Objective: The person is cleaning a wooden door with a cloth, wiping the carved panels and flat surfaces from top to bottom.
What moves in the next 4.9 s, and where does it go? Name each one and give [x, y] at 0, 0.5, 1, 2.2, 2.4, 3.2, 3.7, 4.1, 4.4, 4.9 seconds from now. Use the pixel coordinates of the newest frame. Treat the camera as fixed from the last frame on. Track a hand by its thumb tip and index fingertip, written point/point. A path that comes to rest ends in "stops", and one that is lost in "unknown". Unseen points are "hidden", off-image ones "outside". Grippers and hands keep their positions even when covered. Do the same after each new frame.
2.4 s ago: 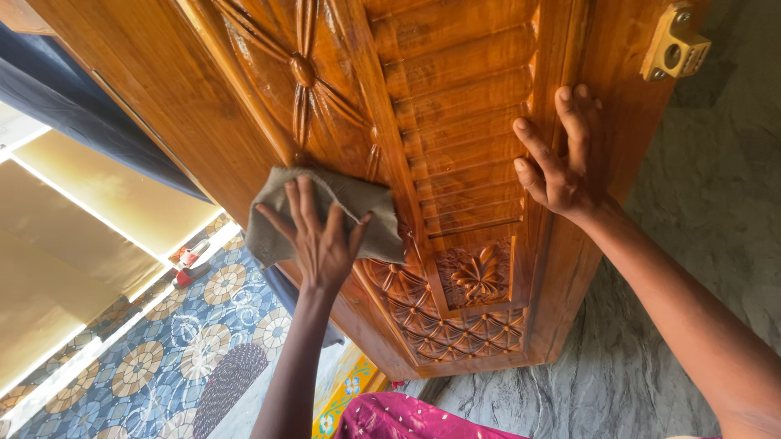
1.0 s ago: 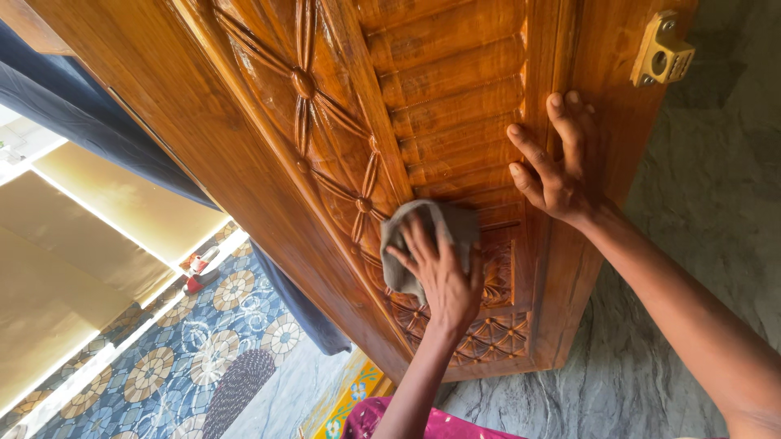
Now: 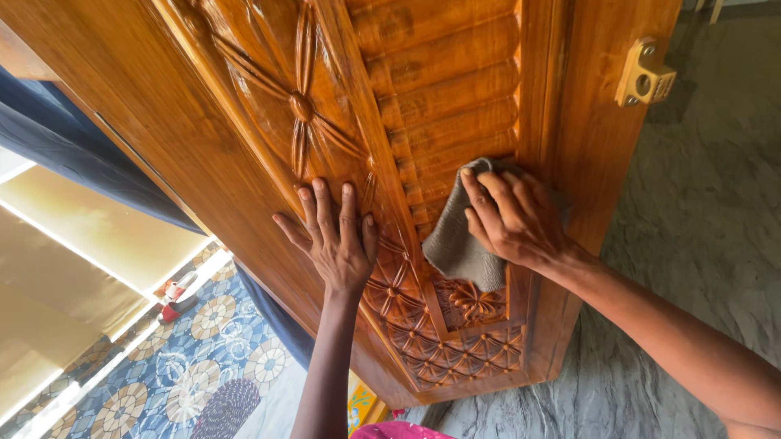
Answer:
grey cleaning cloth: [478, 226] [491, 202] [547, 168] [486, 211] [546, 160] [485, 208] [589, 164] [523, 198] [496, 214] [580, 166]
right hand: [470, 211]/[468, 175] [471, 197]/[472, 161] [522, 163]/[526, 142] [482, 196]/[453, 186] [530, 172]/[546, 121] [467, 219]/[439, 205] [566, 168]/[564, 142] [497, 214]/[487, 183] [486, 226]/[465, 200] [546, 182]/[555, 153]

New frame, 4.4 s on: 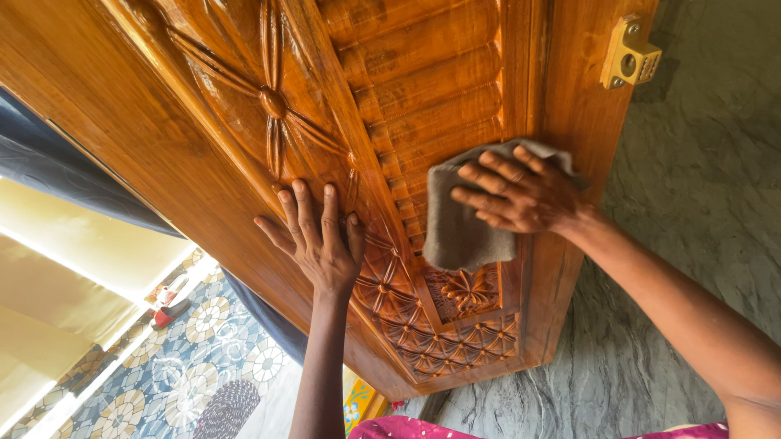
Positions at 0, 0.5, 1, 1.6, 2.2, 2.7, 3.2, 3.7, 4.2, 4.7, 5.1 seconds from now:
grey cleaning cloth: [486, 204] [569, 150] [461, 186] [407, 219] [482, 183] [494, 156] [419, 186] [444, 196] [527, 171] [438, 218] [454, 225]
right hand: [477, 217]/[454, 192] [535, 168]/[543, 138] [432, 219]/[417, 177] [393, 237]/[365, 205] [461, 202]/[461, 154] [460, 184]/[471, 130] [404, 198]/[378, 166] [436, 198]/[414, 173] [513, 168]/[506, 151] [427, 245]/[407, 203] [444, 235]/[420, 216]

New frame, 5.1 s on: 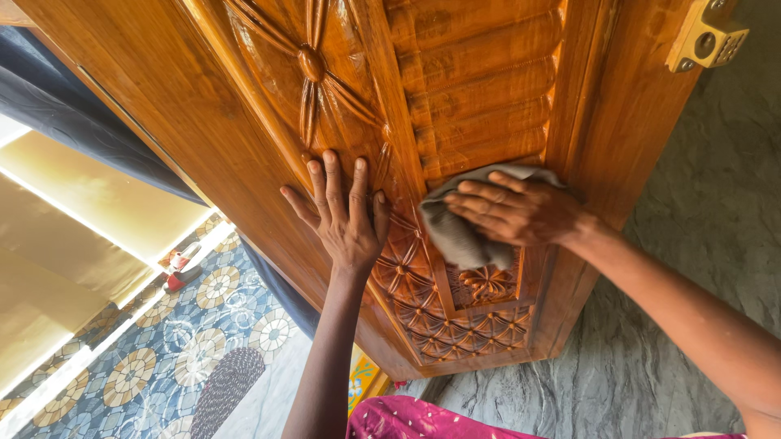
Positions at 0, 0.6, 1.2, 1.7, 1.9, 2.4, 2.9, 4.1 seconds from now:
grey cleaning cloth: [482, 213] [571, 172] [493, 227] [471, 220] [524, 175] [514, 198] [463, 246] [450, 233]
right hand: [470, 223]/[447, 202] [545, 189]/[538, 156] [484, 242]/[461, 215] [462, 230]/[439, 208] [506, 193]/[497, 147] [482, 217]/[468, 185] [460, 255]/[428, 243] [432, 253]/[407, 225]

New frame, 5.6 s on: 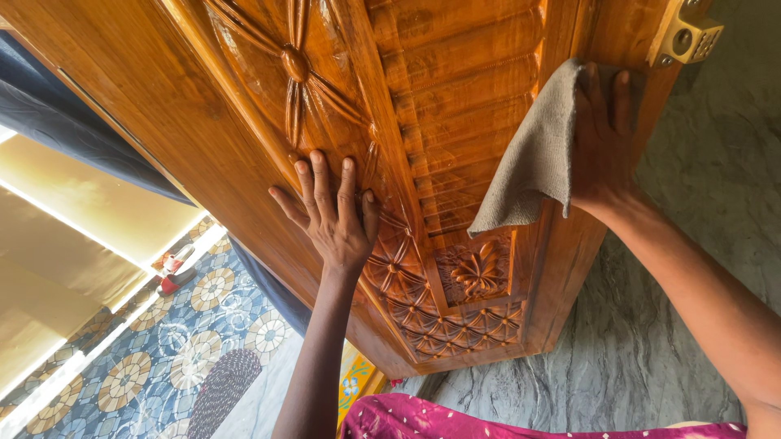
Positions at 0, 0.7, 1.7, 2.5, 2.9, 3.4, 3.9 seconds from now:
grey cleaning cloth: [549, 149] [549, 137] [476, 169] [396, 159] [277, 104] [291, 217] [327, 238]
right hand: [521, 161]/[551, 97] [510, 157]/[566, 76] [461, 192]/[449, 154] [526, 156]/[524, 110] [528, 154]/[528, 108] [532, 154]/[533, 104] [536, 160]/[542, 108]

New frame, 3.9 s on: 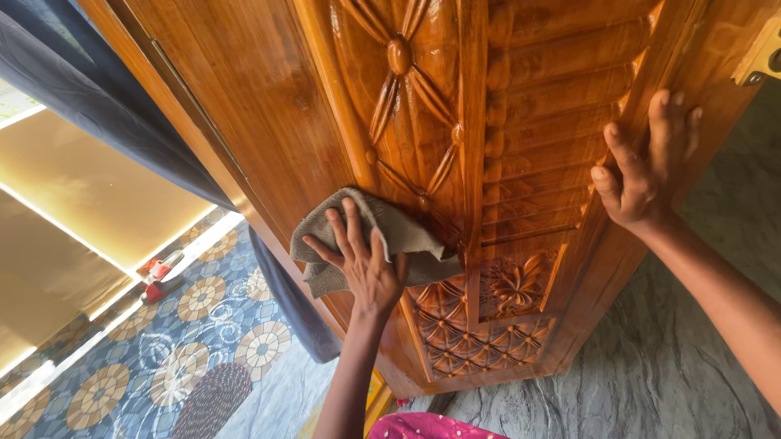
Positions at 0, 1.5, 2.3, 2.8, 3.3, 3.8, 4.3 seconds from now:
grey cleaning cloth: [370, 241] [392, 248] [338, 237] [437, 246] [407, 242] [364, 241] [399, 237]
left hand: [404, 246]/[379, 234] [436, 260]/[409, 222] [370, 247]/[344, 239] [472, 266]/[465, 227] [437, 252]/[424, 224] [383, 245]/[401, 212] [413, 255]/[430, 209]

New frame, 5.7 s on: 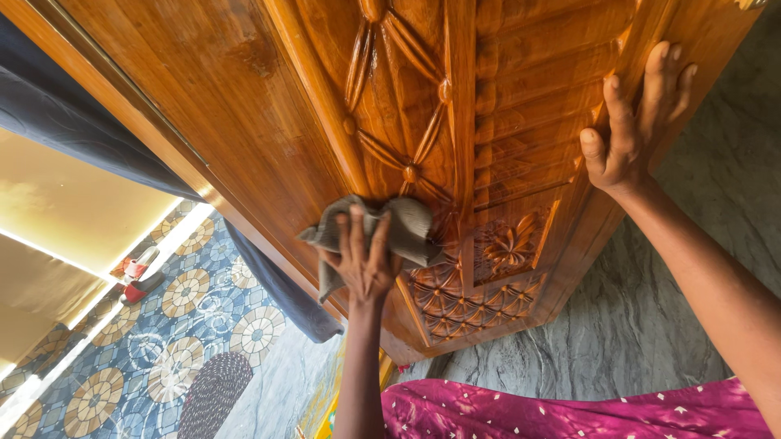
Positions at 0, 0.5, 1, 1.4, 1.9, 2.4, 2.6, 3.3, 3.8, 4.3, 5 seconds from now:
grey cleaning cloth: [370, 238] [305, 231] [382, 224] [401, 221] [341, 233] [321, 240] [323, 248] [382, 234] [445, 233] [412, 228] [402, 220]
left hand: [403, 239]/[384, 216] [340, 239]/[281, 203] [413, 236]/[393, 191] [426, 233]/[424, 196] [356, 236]/[329, 198] [353, 229]/[294, 212] [354, 227]/[297, 212] [400, 235]/[395, 199] [465, 249]/[489, 213] [436, 235]/[426, 196] [409, 238]/[391, 195]

